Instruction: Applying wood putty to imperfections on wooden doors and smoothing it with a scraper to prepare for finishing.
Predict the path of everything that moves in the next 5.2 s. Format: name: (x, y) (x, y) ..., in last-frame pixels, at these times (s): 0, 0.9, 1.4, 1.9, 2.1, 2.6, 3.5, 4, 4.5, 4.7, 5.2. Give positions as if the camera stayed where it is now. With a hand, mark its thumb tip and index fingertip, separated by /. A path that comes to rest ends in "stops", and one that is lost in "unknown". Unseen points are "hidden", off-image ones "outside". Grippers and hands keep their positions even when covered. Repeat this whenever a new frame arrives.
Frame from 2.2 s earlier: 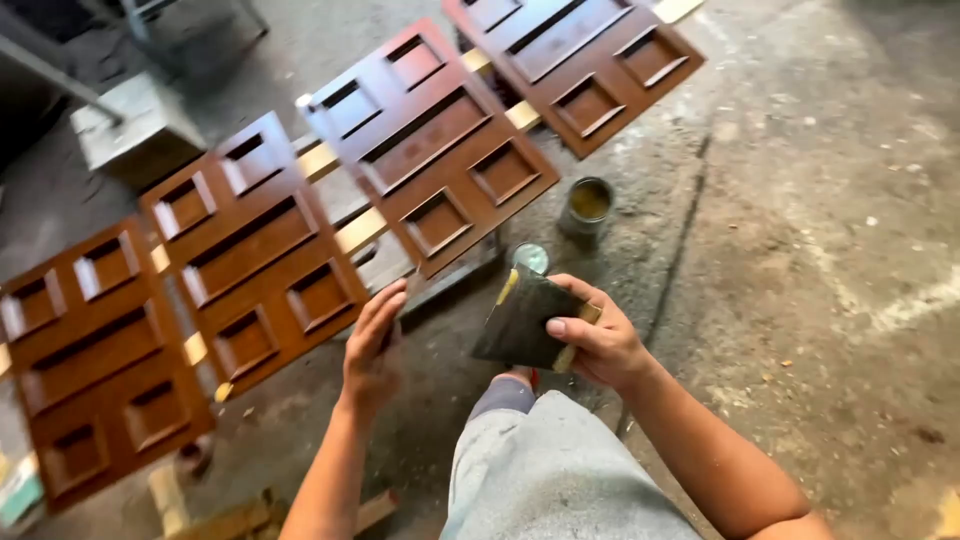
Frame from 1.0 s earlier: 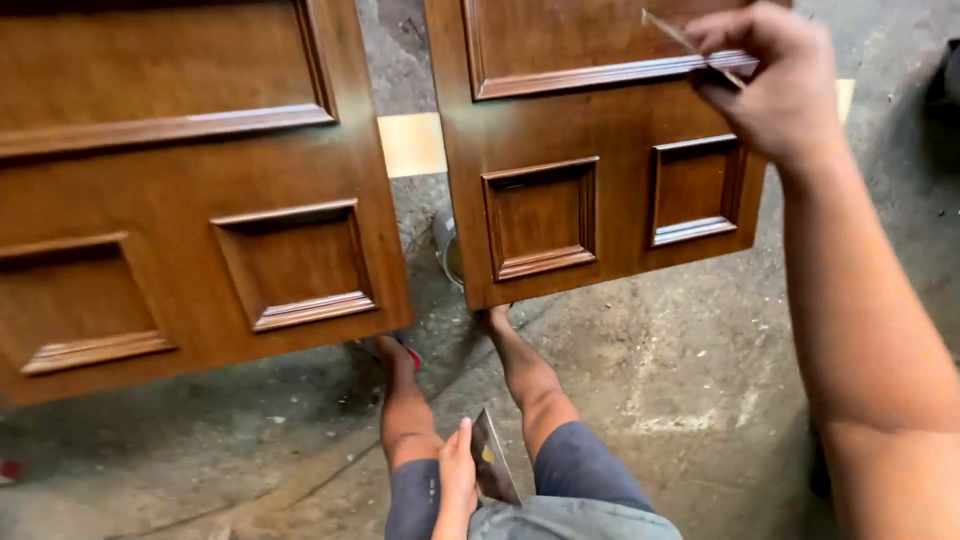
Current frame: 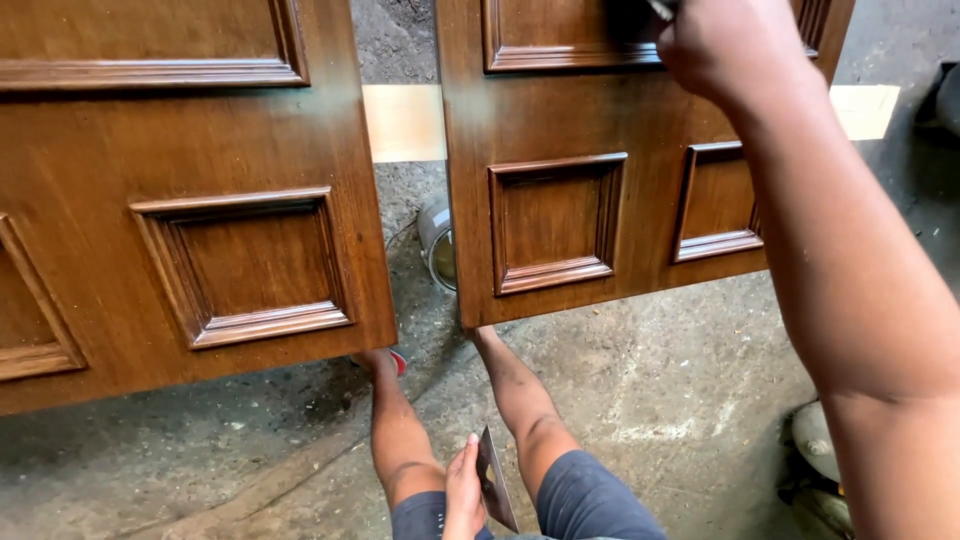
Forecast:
dark wide scraper with putty blob: (492, 480) (497, 472) (494, 465) (497, 467) (495, 468) (490, 464) (446, 470) outside outside stops
steel scraper with wooden grip: (660, 9) outside outside (705, 4) outside (702, 32) outside outside (76, 44) outside outside
left hand: (471, 435)/(488, 446) (480, 429)/(497, 439) (484, 426)/(500, 432) (485, 426)/(500, 433) (484, 428)/(501, 435) (480, 427)/(496, 436) (408, 433)/(412, 456) (165, 515)/outside (131, 511)/(148, 538) (131, 505)/(150, 531) (134, 499)/(148, 527)
right hand: (691, 42)/(695, 30) (705, 9)/outside (767, 28)/outside (746, 48)/(718, 2) (789, 42)/(741, 13) (745, 74)/(697, 20) (594, 23)/outside (103, 22)/outside (143, 63)/(67, 28) outside (216, 15)/outside

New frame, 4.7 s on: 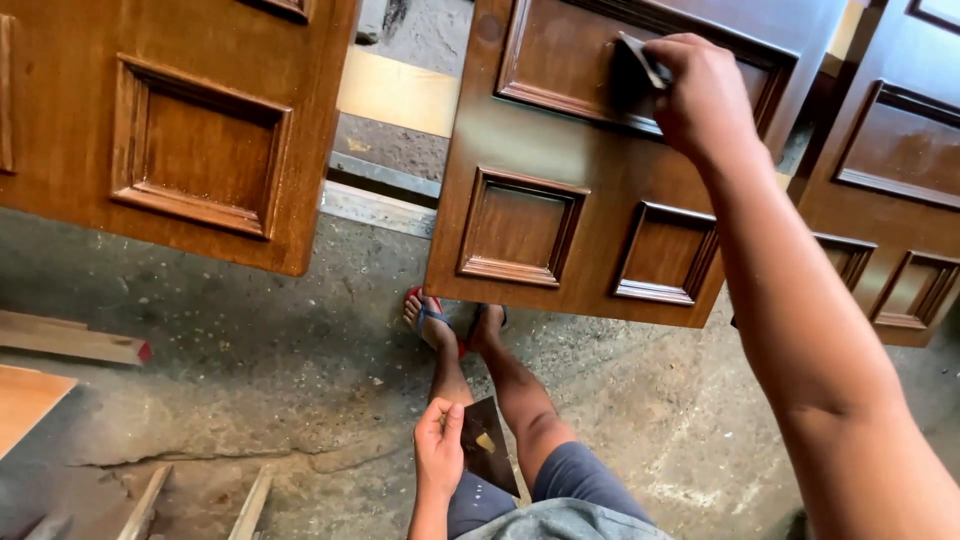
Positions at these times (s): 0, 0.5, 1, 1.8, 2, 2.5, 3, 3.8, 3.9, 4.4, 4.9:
dark wide scraper with putty blob: (483, 444) (480, 444) (482, 442) (555, 281) (570, 271) (540, 303) (451, 313) (166, 334) (99, 333) outside outside
steel scraper with wooden grip: (645, 62) (700, 95) (700, 99) (686, 291) (656, 271) (635, 118) (831, 57) (253, 412) (185, 416) (49, 432) (36, 349)
left hand: (456, 405)/(457, 429) (457, 402)/(456, 426) (460, 398)/(459, 423) (529, 277)/(527, 261) (550, 247)/(565, 233) (519, 294)/(540, 285) (425, 317)/(438, 287) (163, 356)/(146, 326) (103, 362)/(73, 321) outside outside
right hand: (672, 96)/(637, 57) (733, 125)/(692, 83) (734, 130)/(694, 86) (690, 306)/(684, 278) (663, 293)/(639, 277) (669, 142)/(638, 111) (848, 86)/(816, 21) (262, 423)/(260, 379) (195, 435)/(189, 379) (50, 450)/(52, 357) (49, 360)/(98, 322)

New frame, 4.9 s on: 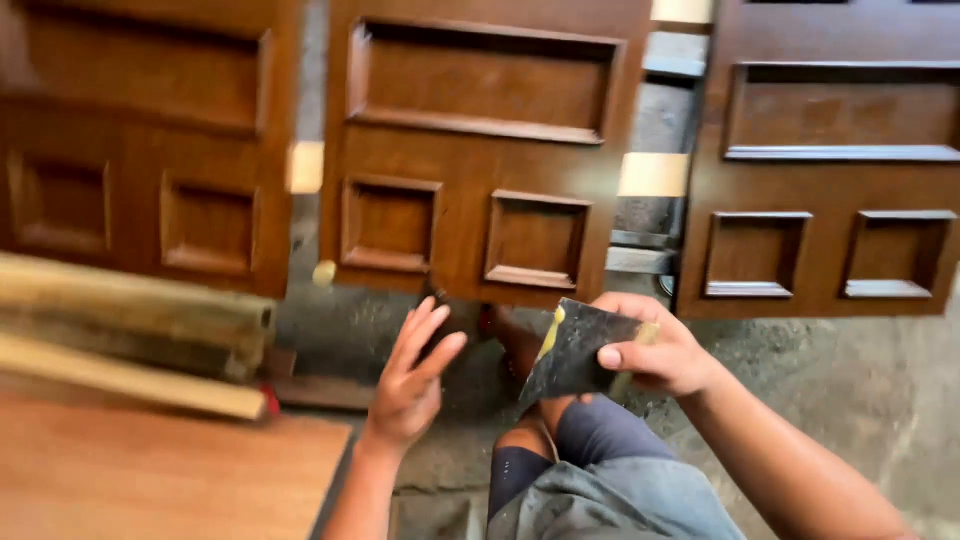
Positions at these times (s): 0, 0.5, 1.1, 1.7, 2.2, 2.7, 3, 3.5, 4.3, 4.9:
dark wide scraper with putty blob: (429, 307) (427, 334) (415, 336) (418, 324) (424, 322) (427, 325) (439, 326) (542, 191) (553, 115) (405, 291)
steel scraper with wooden grip: (579, 353) (729, 163) (700, 162) (721, 131) (733, 147) (713, 153) (696, 178) (707, 212) (675, 153) (501, 282)
left hand: (430, 359)/(458, 337) (404, 343)/(410, 310) (399, 335)/(417, 318) (399, 323)/(423, 310) (403, 321)/(425, 307) (409, 321)/(430, 308) (420, 323)/(442, 308) (521, 183)/(540, 164) (544, 104)/(563, 125) (392, 267)/(412, 261)
right hand: (602, 354)/(596, 336) (725, 187)/(723, 158) (698, 177)/(708, 151) (707, 152)/(720, 130) (731, 167)/(720, 146) (701, 168)/(715, 148) (698, 201)/(702, 168) (697, 233)/(724, 205) (656, 206)/(637, 164) (501, 273)/(522, 261)

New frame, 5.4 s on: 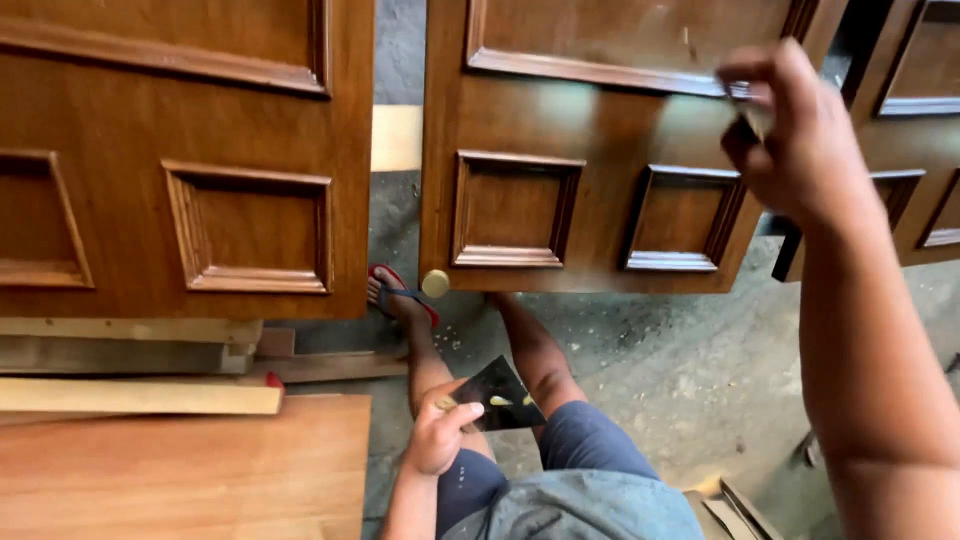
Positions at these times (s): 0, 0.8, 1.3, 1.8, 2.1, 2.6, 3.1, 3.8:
dark wide scraper with putty blob: (495, 399) (472, 379) (481, 375) (489, 375) (491, 375) (490, 383) (456, 395) (322, 409)
steel scraper with wooden grip: (746, 102) (646, 5) (736, 20) (699, 60) (689, 34) outside (818, 65) (614, 126)
left hand: (480, 403)/(488, 400) (458, 386)/(467, 387) (466, 380)/(468, 389) (474, 380)/(479, 379) (476, 380)/(480, 380) (470, 390)/(477, 378) (416, 404)/(442, 373) (256, 392)/(296, 378)
right hand: (739, 136)/(716, 69) (675, 40)/(631, 6) (768, 58)/(724, 6) (737, 72)/(704, 35) (718, 83)/(691, 30) (850, 14)/outside (798, 94)/(829, 70) (599, 146)/(621, 121)

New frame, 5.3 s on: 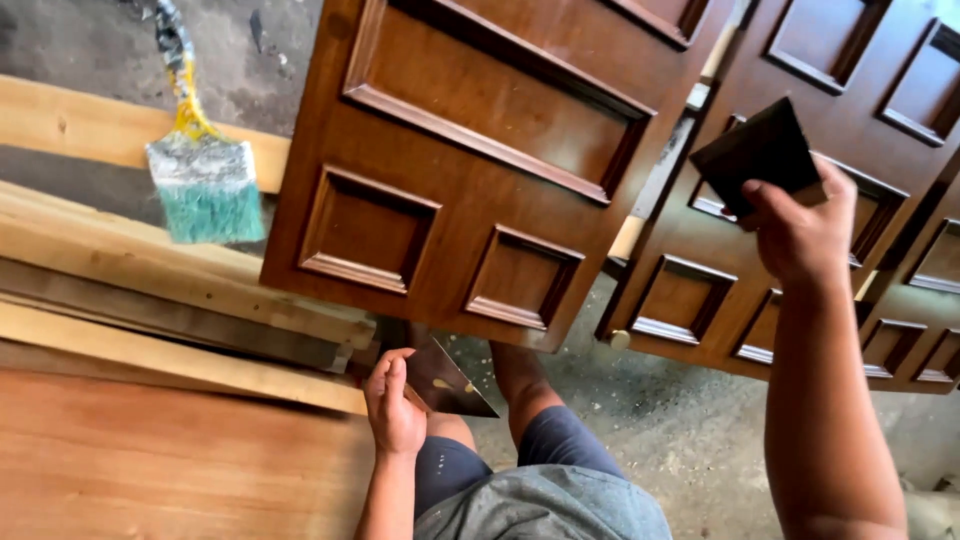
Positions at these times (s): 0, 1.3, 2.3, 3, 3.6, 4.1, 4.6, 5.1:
dark wide scraper with putty blob: (442, 381) (402, 397) (389, 392) (388, 389) (400, 388) (362, 430) (374, 428) (325, 396)
steel scraper with wooden grip: (758, 160) (568, 134) (512, 108) (506, 109) (632, 197) (536, 194) (563, 176) (539, 191)
left hand: (396, 360)/(416, 355) (357, 374)/(380, 371) (343, 372)/(372, 366) (342, 365)/(373, 361) (356, 364)/(384, 359) (315, 418)/(343, 407) (320, 425)/(359, 409) (258, 393)/(302, 378)
right hand: (747, 181)/(766, 167) (589, 158)/(563, 122) (538, 131)/(505, 94) (521, 120)/(497, 101) (633, 224)/(647, 178) (539, 209)/(568, 198) (562, 199)/(607, 186) (544, 214)/(563, 212)

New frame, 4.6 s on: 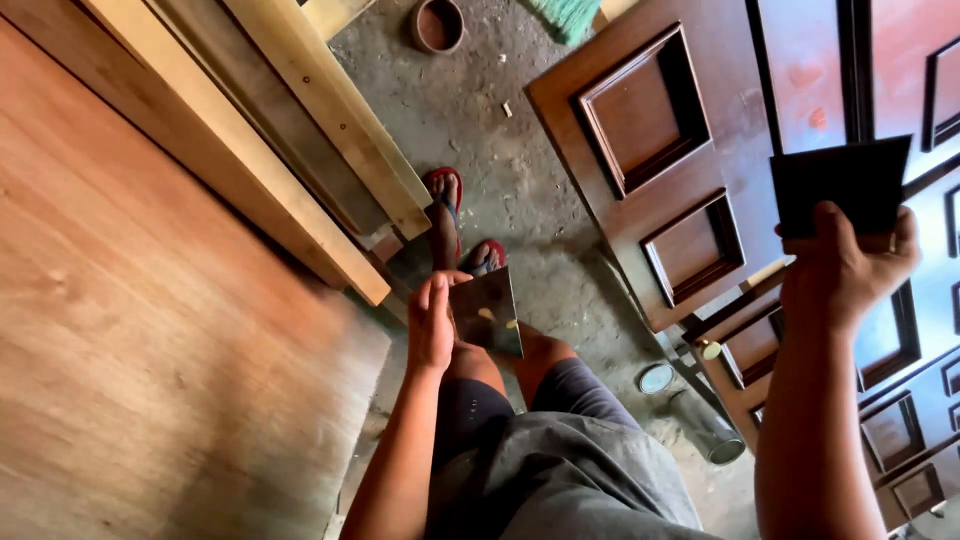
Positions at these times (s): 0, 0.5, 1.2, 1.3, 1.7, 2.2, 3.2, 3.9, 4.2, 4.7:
dark wide scraper with putty blob: (483, 312) (457, 252) (511, 236) (507, 232) (451, 272) (311, 309) hidden hidden hidden hidden
steel scraper with wooden grip: (840, 187) (800, 189) (838, 199) (841, 204) (893, 242) outside (760, 390) (718, 248) (625, 119) outside
left hand: (437, 278)/(467, 286) (406, 207)/(436, 222) (481, 176)/(506, 201) (475, 175)/(498, 198) (404, 206)/(437, 226) (159, 263)/(266, 237) unknown
right hand: (825, 205)/(874, 217) (787, 210)/(809, 218) (822, 219)/(850, 206) (824, 228)/(850, 215) (883, 265)/(922, 240) outside (762, 400)/(766, 420) (728, 262)/(721, 274) (631, 128)/(629, 157) outside

